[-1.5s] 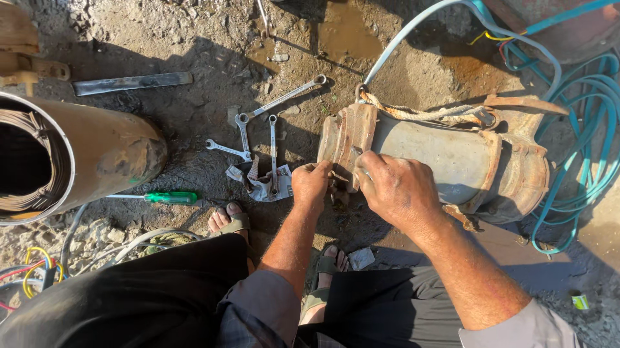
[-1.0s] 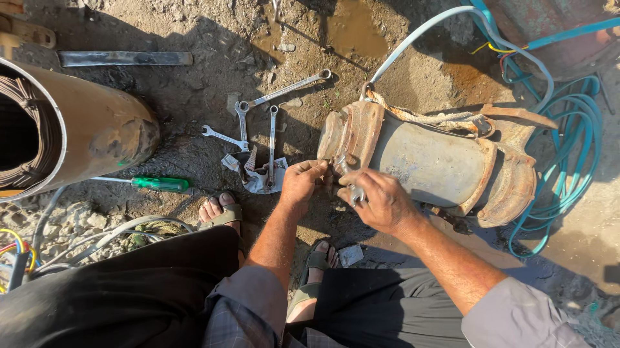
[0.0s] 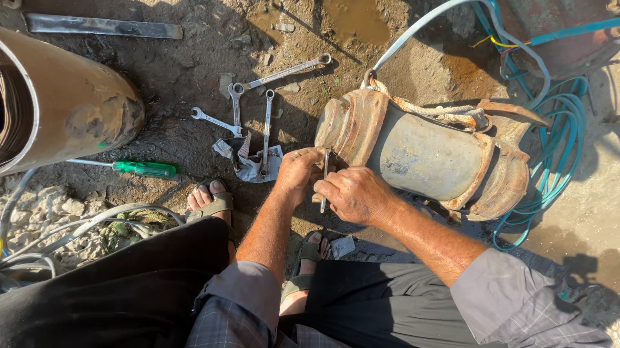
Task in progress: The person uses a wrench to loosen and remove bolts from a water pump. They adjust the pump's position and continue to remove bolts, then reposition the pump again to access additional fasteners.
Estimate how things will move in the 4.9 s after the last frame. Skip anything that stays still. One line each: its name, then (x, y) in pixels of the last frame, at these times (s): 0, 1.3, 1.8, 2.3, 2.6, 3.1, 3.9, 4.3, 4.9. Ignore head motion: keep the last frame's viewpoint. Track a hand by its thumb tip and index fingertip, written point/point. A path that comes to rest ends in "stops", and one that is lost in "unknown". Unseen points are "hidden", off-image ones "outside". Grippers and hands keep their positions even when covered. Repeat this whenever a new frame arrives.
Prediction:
open-end wrench: (325, 180) (359, 124) (377, 126) (392, 115) (409, 109) (406, 110) (366, 112) (243, 114) (347, 49)
left hand: (321, 154)/(327, 154) (329, 140)/(327, 148) (327, 140)/(325, 152) (325, 143)/(323, 153) (324, 144)/(323, 153) (324, 145)/(323, 154) (328, 143)/(327, 154) (327, 142)/(319, 147) (326, 148)/(324, 162)
right hand: (328, 197)/(323, 188) (351, 130)/(359, 115) (363, 130)/(372, 110) (375, 122)/(387, 109) (392, 115)/(401, 109) (393, 118)/(402, 110) (348, 116)/(352, 110) (239, 133)/(234, 126) (332, 47)/(327, 54)

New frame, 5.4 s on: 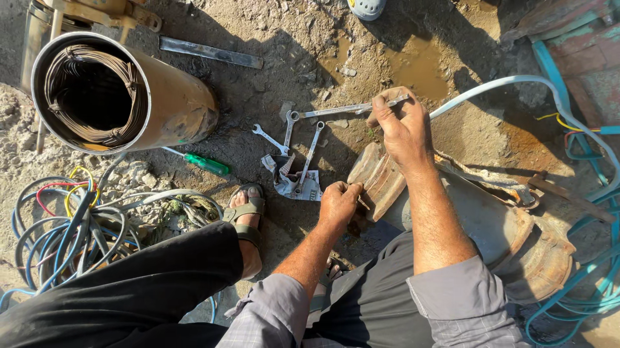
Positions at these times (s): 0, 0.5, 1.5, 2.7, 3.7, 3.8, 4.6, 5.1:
open-end wrench: (386, 104) (387, 98) (386, 96) (404, 89) (411, 86) (412, 86) (416, 90) (413, 92)
right hand: (377, 98)/(378, 101) (374, 94)/(377, 99) (376, 90)/(378, 95) (397, 81)/(394, 87) (407, 76)/(404, 82) (407, 77)/(404, 83) (410, 84)/(408, 88) (407, 84)/(405, 89)

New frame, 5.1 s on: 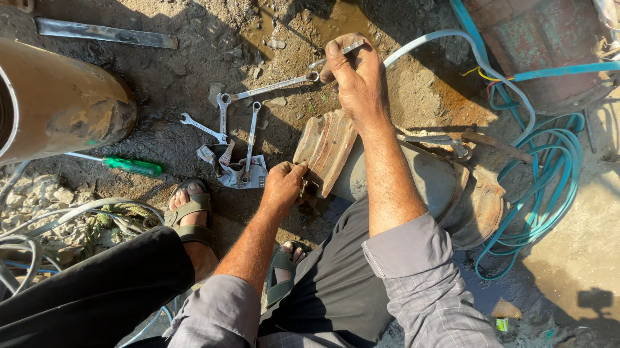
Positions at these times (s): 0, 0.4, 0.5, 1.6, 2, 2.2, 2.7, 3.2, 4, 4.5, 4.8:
open-end wrench: (337, 54) (337, 55) (338, 55) (333, 58) (332, 57) (332, 58) (329, 60) (324, 62) (299, 75) (276, 132) (345, 158)
left hand: (303, 165)/(302, 174) (302, 163)/(303, 175) (301, 161)/(302, 177) (300, 163)/(299, 174) (300, 164)/(299, 174) (300, 165)/(301, 171) (301, 165)/(300, 172) (299, 166)/(298, 173) (294, 162)/(293, 176) (273, 141)/(280, 147) (317, 147)/(325, 160)
right hand: (328, 45)/(329, 52) (329, 47)/(330, 54) (328, 48)/(329, 54) (323, 51)/(324, 58) (322, 50)/(324, 58) (322, 50)/(325, 58) (317, 53)/(320, 60) (312, 55)/(315, 62) (290, 77)/(296, 92) (277, 149)/(279, 133) (350, 175)/(362, 159)

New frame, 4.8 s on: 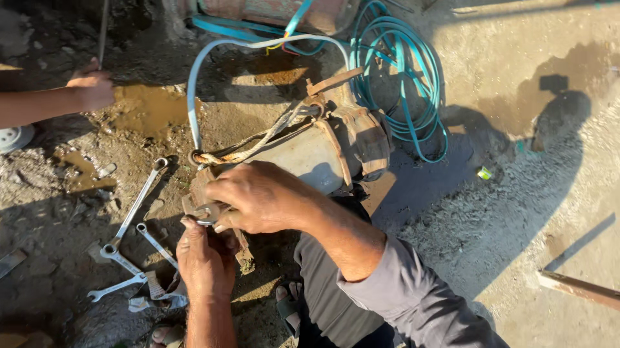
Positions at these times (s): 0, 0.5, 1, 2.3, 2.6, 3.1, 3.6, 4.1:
open-end wrench: (205, 215) (429, 90) (218, 164) (215, 285) (211, 287) (228, 288) (234, 292) hidden
rusty water pump: (295, 159) (295, 159) (295, 159) (285, 171) (286, 172) (290, 169) (300, 182) (329, 201)
left hand: (189, 221)/(208, 221) (145, 245)/(166, 246) (166, 228)/(189, 226) (258, 221)/(196, 226) (265, 236)/(196, 227) (264, 239)/(199, 236) (269, 249)/(205, 245) (277, 273)/(265, 261)
right hand: (222, 221)/(221, 200) (408, 95)/(422, 91) (212, 163)/(221, 165) (307, 93)/(316, 79) (310, 91)/(326, 75) (314, 89)/(328, 73) (345, 100)/(343, 84) (393, 152)/(388, 129)

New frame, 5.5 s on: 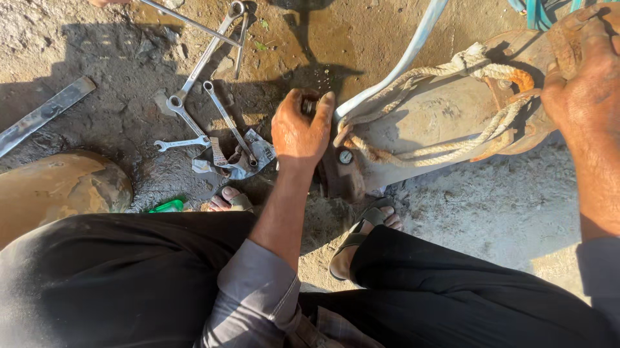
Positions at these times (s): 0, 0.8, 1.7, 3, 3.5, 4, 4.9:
open-end wrench: hidden hidden hidden (305, 149) (287, 149) (353, 170) (347, 170)
rusty water pump: (436, 121) (424, 118) (420, 133) (436, 141) (393, 199) (430, 142) (441, 135)
left hand: (329, 92)/(313, 94) (308, 121)/(303, 120) (296, 123)/(282, 123) (248, 113)/(286, 98) (231, 110)/(290, 88) (318, 124)/(319, 145) (321, 137)/(314, 140)
right hand: (559, 77)/(584, 38) (523, 99)/(566, 62) (534, 108)/(570, 76) (604, 146)/outside (300, 177)/(304, 135) (362, 182)/(356, 167) (359, 169)/(360, 162)

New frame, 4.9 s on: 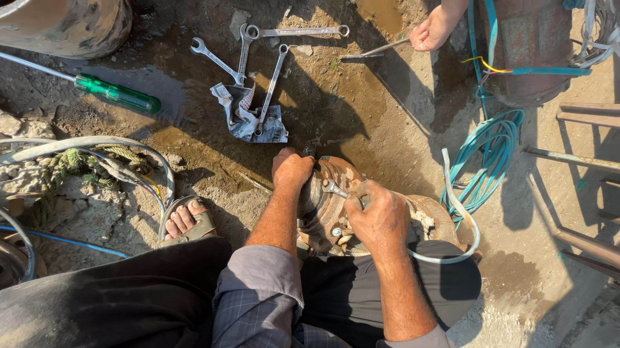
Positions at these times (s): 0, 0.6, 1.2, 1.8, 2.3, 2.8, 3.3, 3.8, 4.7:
open-end wrench: (344, 193) (334, 144) (324, 126) (305, 126) (303, 123) (304, 121) (384, 163) (346, 192) (346, 186)
left hand: (310, 161)/(298, 160) (321, 172)/(315, 166) (326, 178)/(319, 170) (309, 185)/(308, 172) (299, 176)/(299, 166) (297, 179)/(298, 168) (298, 181)/(289, 174) (299, 193)/(296, 167) (317, 198)/(318, 175)
right hand: (357, 198)/(356, 194) (336, 111)/(336, 108) (338, 104)/(339, 100) (313, 104)/(316, 94) (309, 103)/(312, 93) (314, 100)/(315, 90) (395, 147)/(400, 126) (358, 187)/(366, 173) (358, 166)/(363, 159)

